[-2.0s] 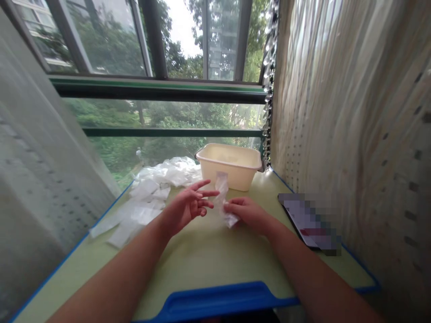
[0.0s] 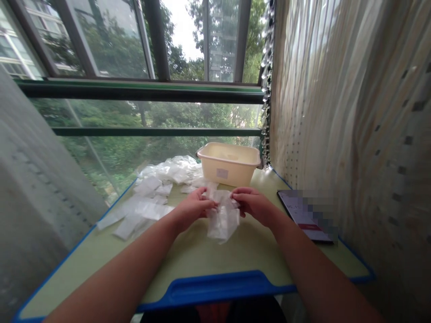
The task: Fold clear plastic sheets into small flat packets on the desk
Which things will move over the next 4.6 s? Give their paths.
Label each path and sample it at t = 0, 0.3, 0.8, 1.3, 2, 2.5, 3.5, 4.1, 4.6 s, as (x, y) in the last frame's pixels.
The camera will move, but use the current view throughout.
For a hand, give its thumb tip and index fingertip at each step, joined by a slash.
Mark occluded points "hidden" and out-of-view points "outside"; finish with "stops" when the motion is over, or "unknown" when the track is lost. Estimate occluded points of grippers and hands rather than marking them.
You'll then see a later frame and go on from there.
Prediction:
clear plastic sheet: (222, 215) (215, 191) (226, 210) (226, 215) (224, 208) (234, 242) (223, 226) (232, 229) (232, 238)
left hand: (218, 205)/(218, 193) (200, 180)/(211, 185) (213, 202)/(211, 195) (216, 195)/(213, 193) (205, 198)/(211, 191) (215, 228)/(228, 206) (215, 215)/(211, 199) (204, 207)/(198, 208) (210, 231)/(219, 215)
right hand: (232, 197)/(230, 198) (236, 191)/(236, 198) (238, 184)/(237, 191) (232, 199)/(232, 195) (237, 193)/(236, 192) (233, 204)/(229, 208) (237, 203)/(234, 201) (251, 193)/(252, 195) (237, 206)/(232, 201)

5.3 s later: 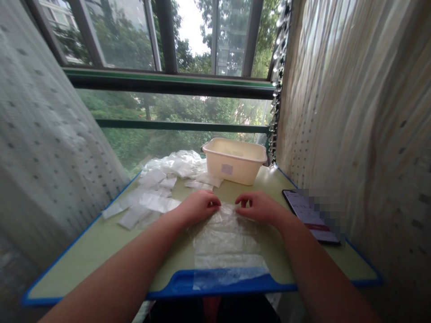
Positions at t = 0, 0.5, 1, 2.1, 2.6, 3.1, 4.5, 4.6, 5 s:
left hand: (219, 208)/(220, 209) (214, 202)/(219, 200) (216, 216)/(220, 206) (226, 221)/(233, 208) (236, 225)/(233, 202) (225, 226)/(224, 210) (211, 195)/(196, 195) (211, 197)/(198, 196) (204, 195)/(201, 189)
right hand: (237, 211)/(235, 207) (239, 200)/(239, 205) (232, 216)/(226, 204) (238, 194)/(236, 191) (236, 193)/(234, 189) (233, 192)/(230, 191) (226, 209)/(221, 210) stops

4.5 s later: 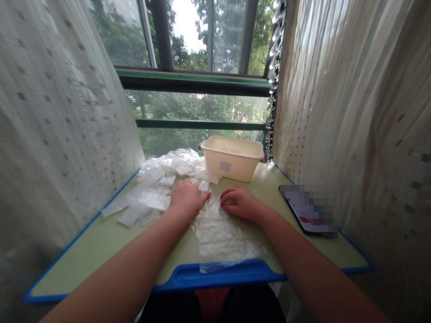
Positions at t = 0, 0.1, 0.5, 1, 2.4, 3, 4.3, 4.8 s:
left hand: (211, 192)/(196, 192) (210, 194)/(197, 193) (203, 192)/(200, 186) (208, 190)/(210, 181) (219, 217)/(220, 201) (224, 210)/(222, 196) (227, 203)/(223, 196) unknown
right hand: (225, 205)/(221, 207) (226, 204)/(221, 205) (226, 205)/(221, 206) (230, 203)/(224, 203) (233, 203)/(226, 202) (240, 187)/(240, 183) (240, 196)/(232, 187) unknown

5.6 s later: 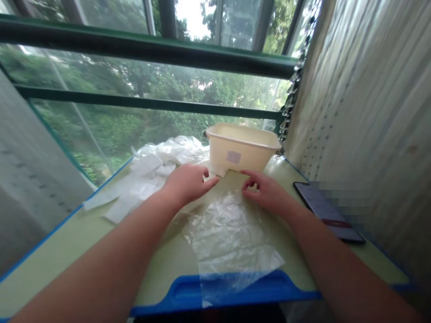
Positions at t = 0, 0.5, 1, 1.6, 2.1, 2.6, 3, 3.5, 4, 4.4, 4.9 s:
clear plastic sheet: (229, 242) (228, 242) (230, 241) (225, 246) (225, 237) (222, 237) (214, 232) (217, 232) (217, 232) (219, 236) (216, 237)
left hand: (219, 183)/(208, 184) (224, 207)/(218, 197) (224, 205)/(220, 197) (246, 225)/(248, 213) (236, 211)/(235, 203) (234, 200)/(228, 191) (181, 210)/(171, 200) (193, 198)/(188, 199) (215, 196)/(204, 200) (200, 226)/(194, 221) (199, 222)/(196, 209)
right hand: (245, 190)/(238, 174) (243, 211)/(236, 202) (242, 201)/(238, 197) (260, 202)/(260, 195) (252, 196)/(242, 191) (246, 206)/(238, 203) (236, 205)/(230, 201) (235, 208)/(229, 203) (236, 209)/(229, 204) (236, 211)/(229, 205) (236, 208)/(230, 198)

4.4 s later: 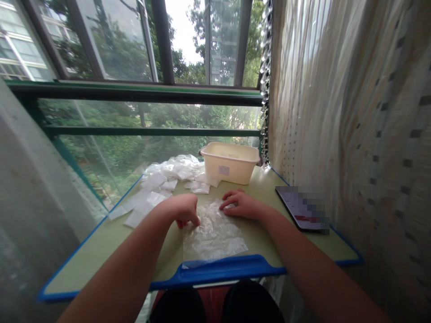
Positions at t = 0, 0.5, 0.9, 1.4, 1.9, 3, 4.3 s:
clear plastic sheet: (213, 233) (211, 234) (214, 236) (216, 239) (217, 220) (222, 213) (220, 217)
left hand: (198, 226)/(194, 223) (197, 223)/(195, 215) (202, 211)/(204, 199) (194, 234)/(193, 220) (201, 199)/(208, 197) (229, 228)/(227, 228) (204, 220)/(215, 215)
right hand: (225, 213)/(220, 209) (226, 211)/(222, 203) (228, 207)/(225, 201) (226, 204)/(224, 200) (224, 200)/(223, 196) (230, 201)/(228, 202) (236, 210)/(230, 210)

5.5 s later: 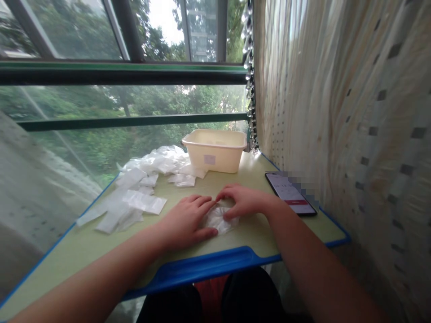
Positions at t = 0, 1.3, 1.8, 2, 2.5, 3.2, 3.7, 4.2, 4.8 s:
clear plastic sheet: (218, 219) (204, 214) (204, 220) (205, 219) (201, 222) (196, 221) (200, 190) (199, 192) (200, 214)
left hand: (215, 231)/(219, 203) (207, 228)/(204, 196) (197, 216)/(197, 196) (197, 209)/(200, 199) (193, 208)/(192, 207) (190, 207)/(189, 209) (184, 193)/(186, 190) (182, 191)/(184, 192) (180, 206)/(183, 198)
right hand: (227, 219)/(216, 201) (208, 217)/(208, 195) (212, 208)/(208, 195) (214, 202)/(211, 197) (213, 206)/(215, 203) (215, 202)/(215, 198) (219, 181)/(218, 180) (218, 189)/(217, 189) (219, 195)/(218, 191)

